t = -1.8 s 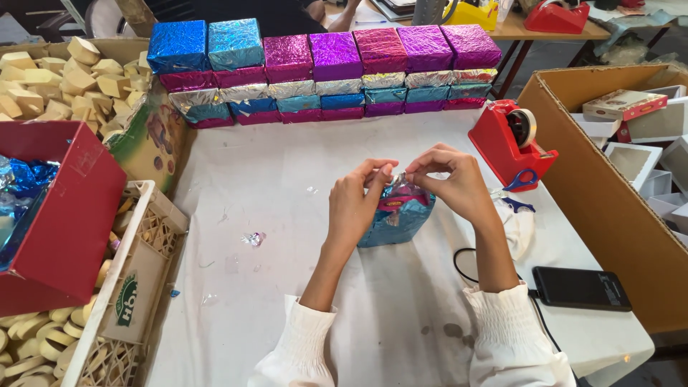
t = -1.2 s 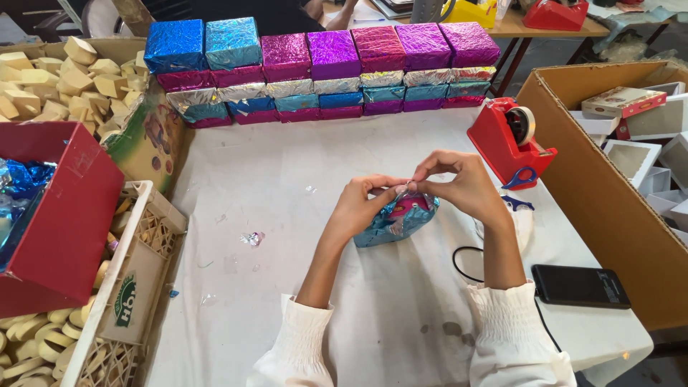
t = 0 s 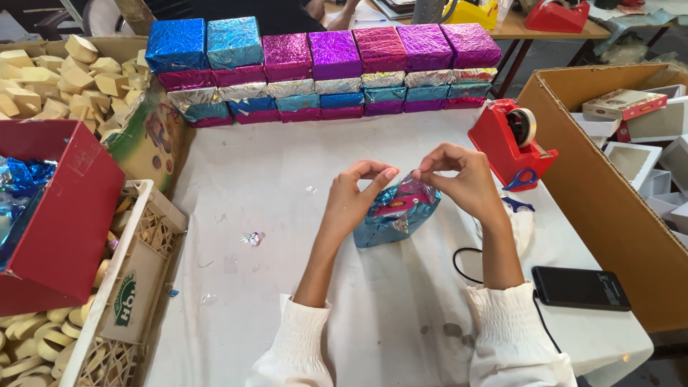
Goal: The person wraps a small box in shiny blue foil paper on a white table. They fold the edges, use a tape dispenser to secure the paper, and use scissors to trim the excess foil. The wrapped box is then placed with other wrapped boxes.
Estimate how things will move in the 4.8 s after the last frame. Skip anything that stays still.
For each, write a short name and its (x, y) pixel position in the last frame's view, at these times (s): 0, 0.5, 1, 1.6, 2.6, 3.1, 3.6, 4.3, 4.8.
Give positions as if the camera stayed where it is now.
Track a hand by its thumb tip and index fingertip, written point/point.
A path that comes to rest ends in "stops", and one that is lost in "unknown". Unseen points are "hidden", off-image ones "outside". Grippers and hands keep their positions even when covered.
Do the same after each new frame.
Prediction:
left hand: (395, 173)/(393, 172) (393, 186)/(385, 170) (373, 179)/(373, 164) (404, 211)/(396, 200) (396, 200)/(386, 193) (395, 199)/(385, 192) (415, 208)/(402, 182) (405, 190)/(401, 180) (397, 182)/(399, 161)
right hand: (416, 176)/(426, 170) (415, 167)/(426, 163) (413, 167)/(426, 163) (415, 165)/(426, 159) (434, 182)/(426, 170) (436, 176)/(431, 166) (435, 175)/(428, 165) (430, 174)/(426, 149) (402, 196)/(405, 157)

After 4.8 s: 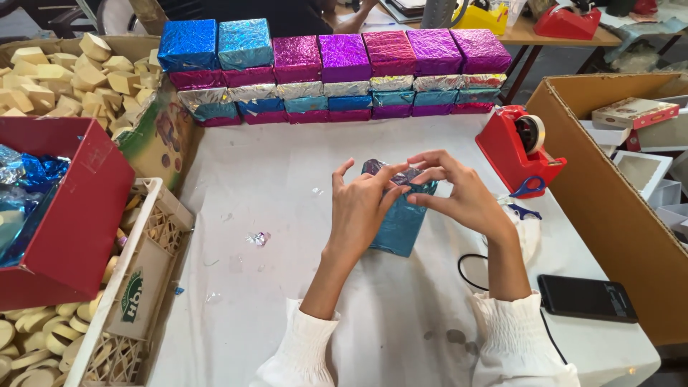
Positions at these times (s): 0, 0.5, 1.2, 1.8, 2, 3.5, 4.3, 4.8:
left hand: (404, 187)/(407, 166) (402, 193)/(392, 186) (401, 203)/(396, 197) (352, 179)/(349, 175) (340, 180)/(337, 175) (317, 166)/(313, 161) (293, 174)/(291, 144) (302, 166)/(297, 149)
right hand: (409, 201)/(413, 162) (411, 197)/(414, 158) (414, 192)/(420, 171) (414, 189)/(416, 167) (413, 191)/(415, 169) (413, 192)/(413, 176) stops

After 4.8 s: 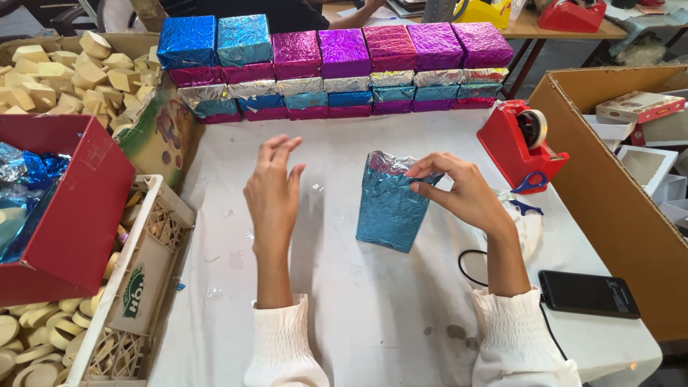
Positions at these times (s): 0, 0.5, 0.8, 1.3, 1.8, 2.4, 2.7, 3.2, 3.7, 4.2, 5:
small box wrapped in light blue foil: (392, 206) (393, 208) (398, 210) (400, 211) (397, 218) (396, 213) (396, 218) (393, 221) (390, 224) stops
left hand: (302, 162)/(296, 144) (370, 174)/(362, 148) (407, 193)/(393, 183) (404, 189)/(395, 186) (412, 190)/(404, 188) (430, 195)/(426, 195) (355, 178)/(347, 172) (370, 236)/(375, 209) (386, 228)/(382, 206) (387, 217)/(381, 197) (381, 188)/(374, 166)
right hand: (414, 189)/(412, 174) (414, 191)/(412, 176) (414, 195)/(414, 177) (410, 220)/(449, 171) (410, 224)/(438, 194) (412, 227)/(438, 193) (411, 227)/(438, 196) (410, 228)/(425, 198) (410, 232)/(416, 205) (415, 217)/(417, 202) (413, 209)/(411, 201)

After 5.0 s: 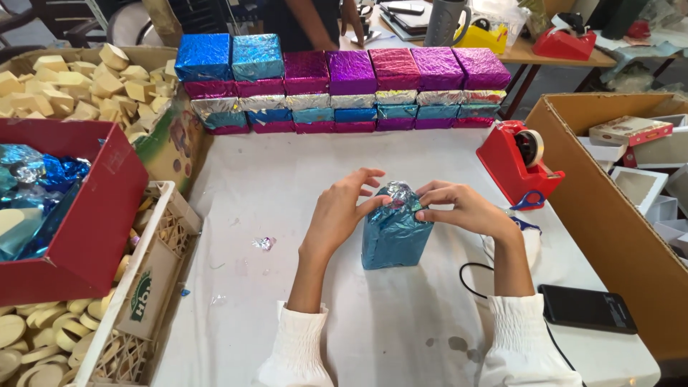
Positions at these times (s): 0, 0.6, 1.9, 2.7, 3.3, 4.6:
left hand: (390, 198)/(383, 177) (393, 207)/(370, 207) (384, 208)/(375, 200) (382, 214)/(380, 205) (386, 224)/(385, 189) (384, 217)/(394, 208)
right hand: (419, 219)/(417, 211) (419, 212)/(418, 206) (411, 208)/(413, 196) (414, 212)/(413, 200) (425, 211)/(414, 204) (418, 215)/(413, 205)

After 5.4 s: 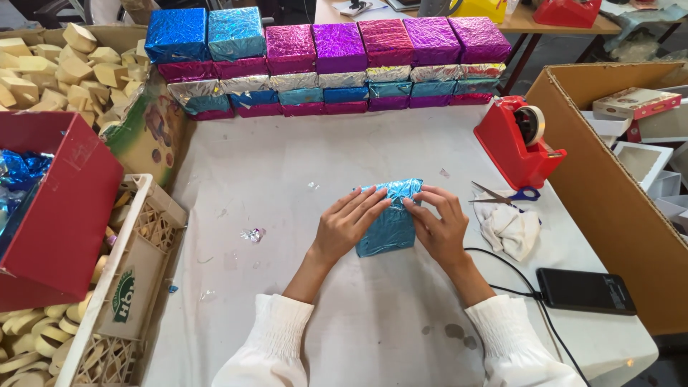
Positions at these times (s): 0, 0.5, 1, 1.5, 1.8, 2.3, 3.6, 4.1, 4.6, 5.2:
left hand: (376, 209)/(389, 196) (392, 201)/(363, 168) (392, 210)/(352, 177) (392, 213)/(354, 181) (398, 217)/(363, 179) (397, 214)/(369, 185) (387, 219)/(363, 197) stops
right hand: (414, 208)/(404, 200) (410, 210)/(403, 204) (417, 214)/(424, 203) (405, 212)/(409, 180) (404, 213)/(410, 180) (403, 213)/(410, 179) (545, 139)/(548, 148) (540, 134)/(539, 152) (545, 135)/(548, 142) (543, 136)/(544, 140)

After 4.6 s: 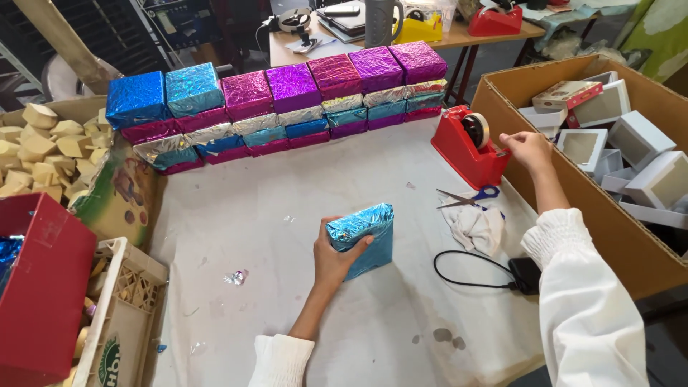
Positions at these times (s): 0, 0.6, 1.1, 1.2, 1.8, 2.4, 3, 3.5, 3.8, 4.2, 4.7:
strip of clear tape: hidden hidden (495, 143) (496, 143) (499, 152) (500, 153) (505, 171) (497, 146) (415, 195) (386, 229) (383, 229)
right hand: (503, 134)/(508, 140) (502, 135)/(504, 138) (503, 147)/(509, 140) (505, 148)/(519, 137) (503, 158)/(515, 156) (503, 157)/(514, 157) (505, 168)/(516, 163) (498, 145)/(510, 148) (416, 195)/(430, 192) (390, 230)/(403, 226) (385, 230)/(398, 227)

